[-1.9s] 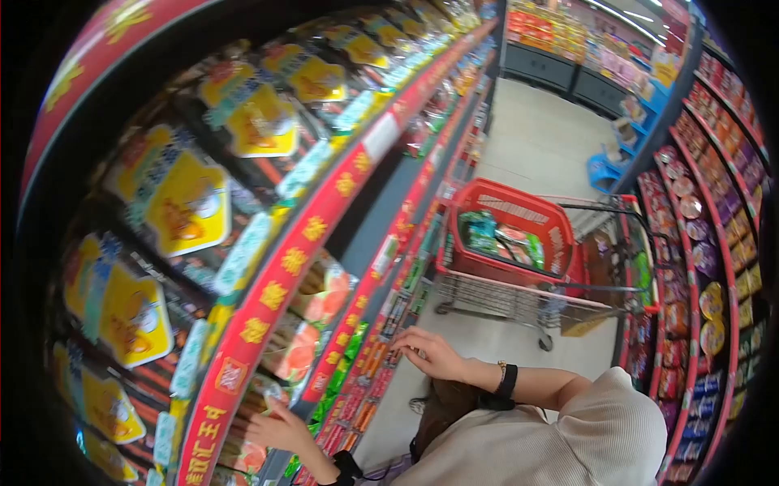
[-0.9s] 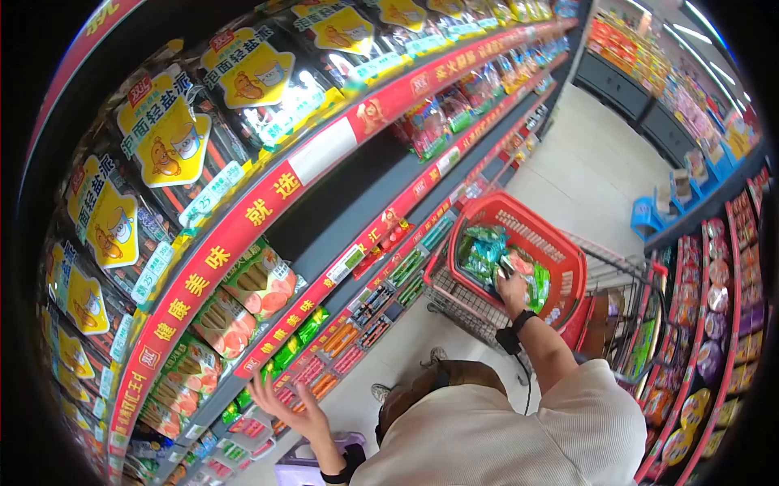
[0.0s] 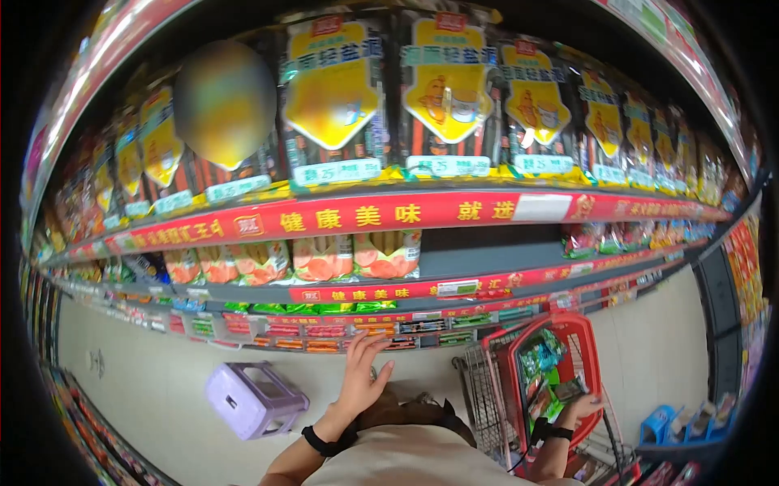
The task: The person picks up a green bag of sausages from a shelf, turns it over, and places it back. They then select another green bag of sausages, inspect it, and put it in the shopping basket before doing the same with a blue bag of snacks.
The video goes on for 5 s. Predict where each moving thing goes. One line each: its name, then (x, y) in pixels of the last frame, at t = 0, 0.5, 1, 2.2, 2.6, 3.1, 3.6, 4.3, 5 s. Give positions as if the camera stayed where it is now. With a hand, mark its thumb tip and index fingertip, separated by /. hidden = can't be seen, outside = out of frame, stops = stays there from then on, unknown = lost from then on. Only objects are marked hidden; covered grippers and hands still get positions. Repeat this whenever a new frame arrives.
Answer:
green sausage bag: (567, 395) (546, 378) (470, 343) (404, 324) (386, 324) (354, 307) (427, 304) (467, 255) (452, 250)
left hand: (391, 365)/(389, 344) (456, 422)/(483, 418) (457, 348)/(466, 340) (394, 346)/(395, 318) (375, 341)/(377, 318) (345, 323)/(349, 303) (410, 319)/(414, 300) (405, 251)/(389, 224) (408, 254)/(391, 224)
right hand: (596, 394)/(598, 396) (606, 393)/(634, 380) (518, 406)/(540, 386) (425, 333)/(433, 314) (406, 335)/(416, 319) (374, 323)/(384, 301) (443, 314)/(450, 298) (496, 226)/(499, 216) (468, 200)/(474, 190)

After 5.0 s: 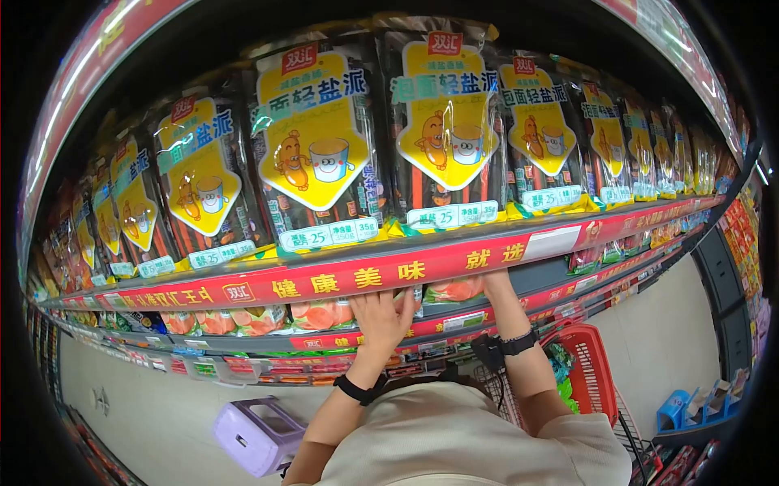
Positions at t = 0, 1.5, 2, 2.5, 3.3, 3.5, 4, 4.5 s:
green sausage bag: (455, 287) (455, 284) (483, 290) (430, 325) (375, 400) (368, 403) (330, 376) (200, 351)
left hand: (409, 294)/(389, 267) (403, 295)/(384, 270) (403, 294)/(384, 270) (435, 368)/(388, 323) (354, 415)/(336, 389) (352, 420)/(335, 390) (331, 405)/(303, 378) (204, 381)/(190, 353)
right hand: (467, 231)/(473, 218) (480, 253)/(478, 246) (520, 260)/(515, 249) (462, 325)/(456, 310) (434, 269)/(440, 249) (411, 279)/(417, 256) (385, 343)/(385, 322) (214, 376)/(218, 352)

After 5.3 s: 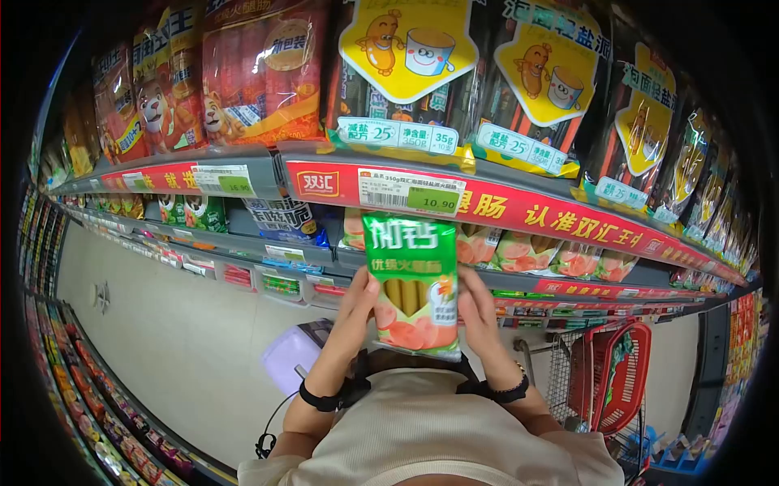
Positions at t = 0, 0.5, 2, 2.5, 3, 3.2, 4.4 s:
green sausage bag: (413, 282) (377, 284) (389, 282) (395, 286) (434, 312) (473, 342) (546, 395)
left hand: (367, 275)/(384, 268) (391, 271)/(424, 298) (369, 271)/(436, 287) (393, 280)/(446, 310) (439, 312)/(478, 354) (486, 344)/(511, 376) (555, 399)/(553, 428)
right hand: (458, 294)/(449, 262) (484, 300)/(459, 291) (457, 305)/(442, 295) (470, 298)/(459, 285) (476, 308)/(467, 291) (513, 331)/(502, 321) (586, 388)/(577, 366)

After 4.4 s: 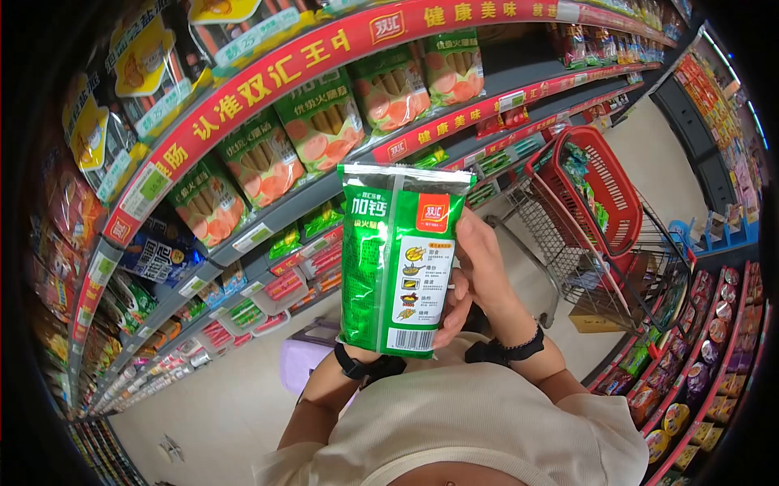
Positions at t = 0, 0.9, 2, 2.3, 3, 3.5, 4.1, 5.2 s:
green sausage bag: (399, 261) (418, 255) (371, 234) (241, 233) (207, 226) (214, 215) hidden (206, 210)
left hand: (405, 260)/(456, 294) (421, 252)/(466, 276) (347, 250)/(346, 231) (229, 253)/(221, 234) (183, 223)/(183, 218) (200, 214)/(196, 206) (201, 209)/(193, 204) (495, 186)/(459, 149)
right hand: (453, 222)/(432, 206) (484, 216)/(462, 193) (411, 235)/(393, 222) (268, 239)/(262, 222) (214, 211)/(221, 198) (225, 197)/(223, 187) (229, 221)/(223, 203) (517, 237)/(510, 231)

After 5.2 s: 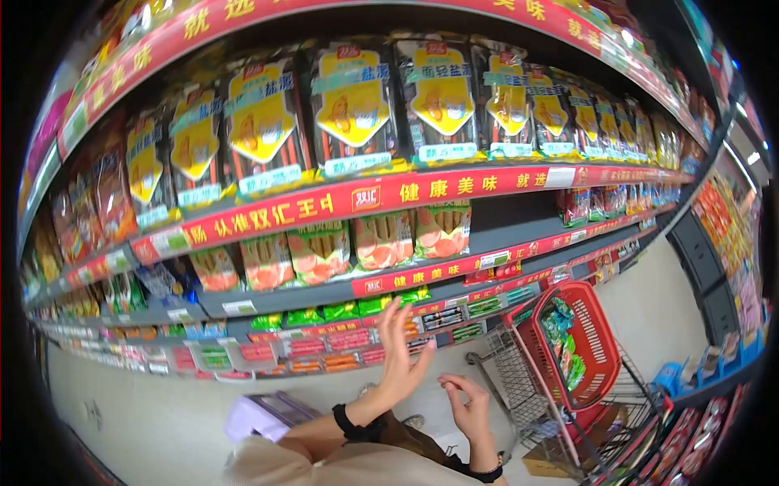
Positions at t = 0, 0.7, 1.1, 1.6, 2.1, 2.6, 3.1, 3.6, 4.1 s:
green sausage bag: hidden (566, 341) (568, 345) (563, 351) (589, 367) (491, 331) (226, 356) (222, 326) (208, 362)
left hand: (431, 342)/(407, 307) (452, 257)/(429, 229) (480, 267)/(466, 244) (517, 317)/(508, 298) (526, 346)/(520, 329) (422, 367)/(455, 371) (221, 372)/(222, 347) (191, 323)/(199, 307) (196, 333)/(215, 314)
right hand: (447, 386)/(443, 379) (565, 333)/(568, 328) (564, 313)/(567, 312) (552, 346)/(553, 351) (602, 358)/(597, 358) (540, 347)/(524, 326) (271, 375)/(254, 359) (245, 363)/(248, 337) (251, 301)/(245, 281)

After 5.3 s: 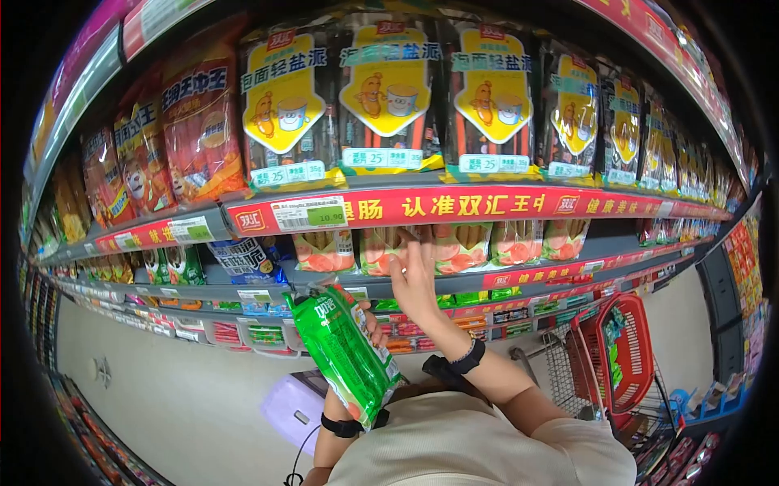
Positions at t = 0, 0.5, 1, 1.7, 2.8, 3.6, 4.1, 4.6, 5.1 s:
green sausage bag: (346, 352) (339, 359) (340, 359) (328, 351) (306, 347) (306, 350) (304, 352) (365, 318) (401, 250)
left hand: (341, 320)/(367, 304) (334, 329)/(359, 310) (332, 328)/(359, 313) (322, 324)/(344, 307) (294, 308)/(318, 290) (288, 312)/(302, 292) (284, 317)/(310, 290) (322, 291)/(334, 285) (374, 223)/(368, 221)
right hand: (391, 260)/(403, 238) (396, 244)/(414, 219) (409, 236)/(429, 220) (390, 229)/(397, 212) (378, 377)/(379, 372) (381, 389)/(381, 393) (385, 386)/(386, 390) (389, 350)/(390, 305) (425, 244)/(435, 235)

